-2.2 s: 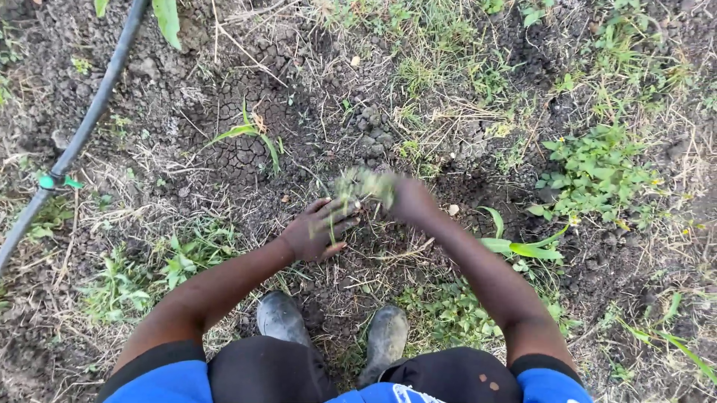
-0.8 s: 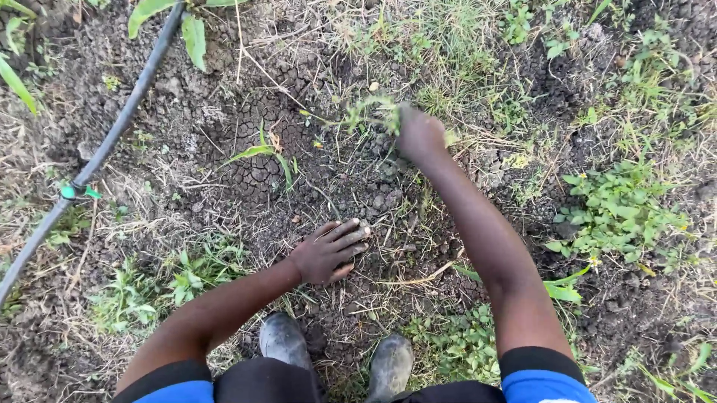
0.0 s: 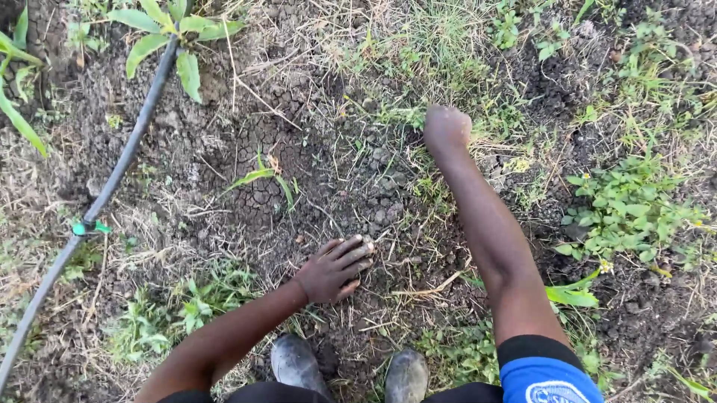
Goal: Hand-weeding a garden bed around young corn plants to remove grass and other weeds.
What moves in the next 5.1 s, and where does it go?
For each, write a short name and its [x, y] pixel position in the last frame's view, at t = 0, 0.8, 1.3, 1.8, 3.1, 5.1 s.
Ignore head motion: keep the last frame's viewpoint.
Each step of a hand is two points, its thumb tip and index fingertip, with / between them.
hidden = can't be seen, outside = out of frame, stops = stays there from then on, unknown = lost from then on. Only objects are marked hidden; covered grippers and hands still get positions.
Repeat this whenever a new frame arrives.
bunch of green grass and weeds: [406, 116] [445, 79] [380, 163] [423, 111] [440, 153] [632, 174]
right hand: [435, 126]/[432, 133] [459, 81]/[459, 94] [408, 166]/[407, 166] [444, 117]/[443, 123] [445, 180]/[456, 168] [591, 180]/[591, 183]

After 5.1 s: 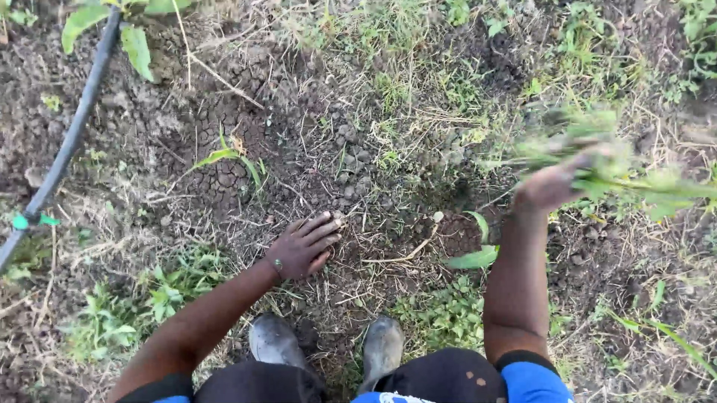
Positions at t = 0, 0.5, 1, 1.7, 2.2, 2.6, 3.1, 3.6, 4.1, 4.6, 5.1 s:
bunch of green grass and weeds: [577, 146] [450, 111] [412, 130] [431, 68] [427, 94] [437, 94] [443, 100] [422, 137] [472, 102] [453, 98] [425, 129]
right hand: [544, 152]/[544, 156] [443, 132]/[444, 117] [424, 149]/[429, 150] [440, 90]/[451, 65] [427, 109]/[430, 106] [439, 107]/[450, 93] [465, 117]/[467, 120] [431, 161]/[435, 160] [467, 128]/[470, 127] [466, 117]/[463, 114] [433, 143]/[442, 146]

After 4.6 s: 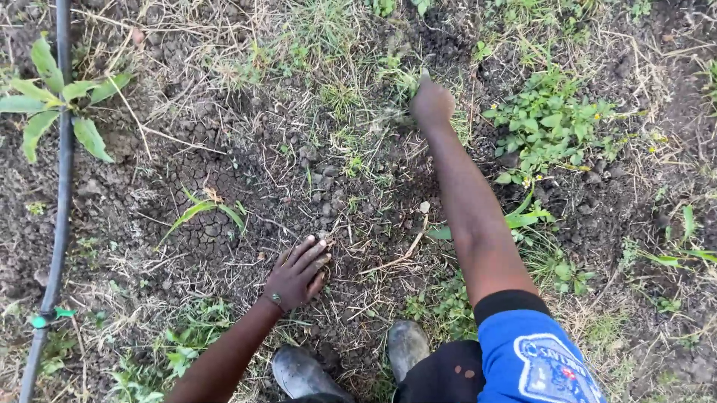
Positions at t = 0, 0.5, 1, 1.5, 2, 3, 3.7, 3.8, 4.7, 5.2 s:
bunch of green grass and weeds: [402, 81] [386, 120] [444, 128] [392, 179] [445, 129] [377, 202] [383, 149] [400, 129] [371, 213] [331, 132]
right hand: [421, 95]/[419, 93] [393, 132]/[406, 132] [449, 147]/[467, 144] [418, 195]/[419, 198] [451, 151]/[468, 142] [382, 218]/[394, 225] [376, 164]/[386, 139] [380, 147]/[391, 123] [390, 216]/[383, 207] [341, 146]/[341, 136]

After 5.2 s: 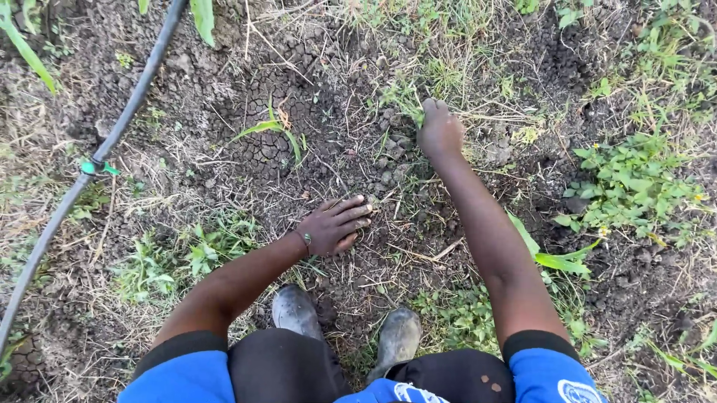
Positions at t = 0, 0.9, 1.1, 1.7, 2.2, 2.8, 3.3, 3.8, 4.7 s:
bunch of green grass and weeds: [408, 106] [396, 83] [409, 97] [419, 137] [384, 194] [378, 102] [247, 244] stops
left hand: [356, 233]/[367, 221] [357, 235]/[368, 223] [355, 234]/[367, 222] [356, 235]/[366, 223] [355, 237]/[364, 224] [354, 235]/[361, 224] [360, 237]/[362, 225] [358, 235]/[364, 223] [304, 120]/[280, 117]
right hand: [419, 122]/[424, 113] [401, 108]/[414, 103] [413, 120]/[423, 117] [424, 159]/[439, 148] [396, 209]/[399, 197] [357, 163]/[361, 155] [228, 258]/[206, 210] [433, 238]/[439, 223] [396, 243]/[403, 223]

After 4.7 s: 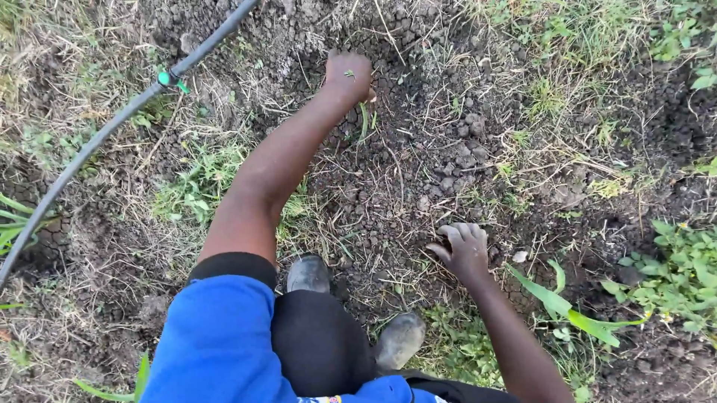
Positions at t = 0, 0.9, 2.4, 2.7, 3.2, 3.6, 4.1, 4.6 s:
left hand: [378, 96]/[356, 85] [366, 93]/[383, 70] [378, 98]/[374, 85] [371, 79]/[382, 82] [289, 131]/[288, 128] [218, 135]/[221, 137] [386, 103]/[387, 93] [366, 86]/[352, 83]

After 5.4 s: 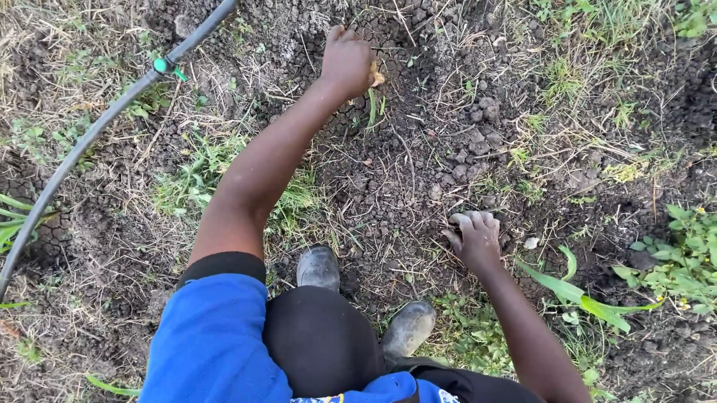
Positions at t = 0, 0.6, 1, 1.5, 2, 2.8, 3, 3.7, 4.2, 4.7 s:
left hand: [366, 69]/[364, 80] [294, 100]/[297, 101] [290, 109]/[258, 95] [383, 118]/[359, 105] [348, 106]/[348, 101] [360, 96]/[365, 96] [355, 94]/[357, 89] [361, 76]/[362, 70] [239, 138]/[250, 135] [407, 230]/[426, 224]
right hand: [445, 233]/[452, 219] [443, 234]/[449, 220] [444, 233]/[450, 220] [445, 233]/[452, 219] [445, 234]/[451, 221] [443, 234]/[450, 221] [442, 236]/[449, 222] [443, 238]/[449, 221] [449, 233]/[459, 217] [431, 274]/[436, 270]

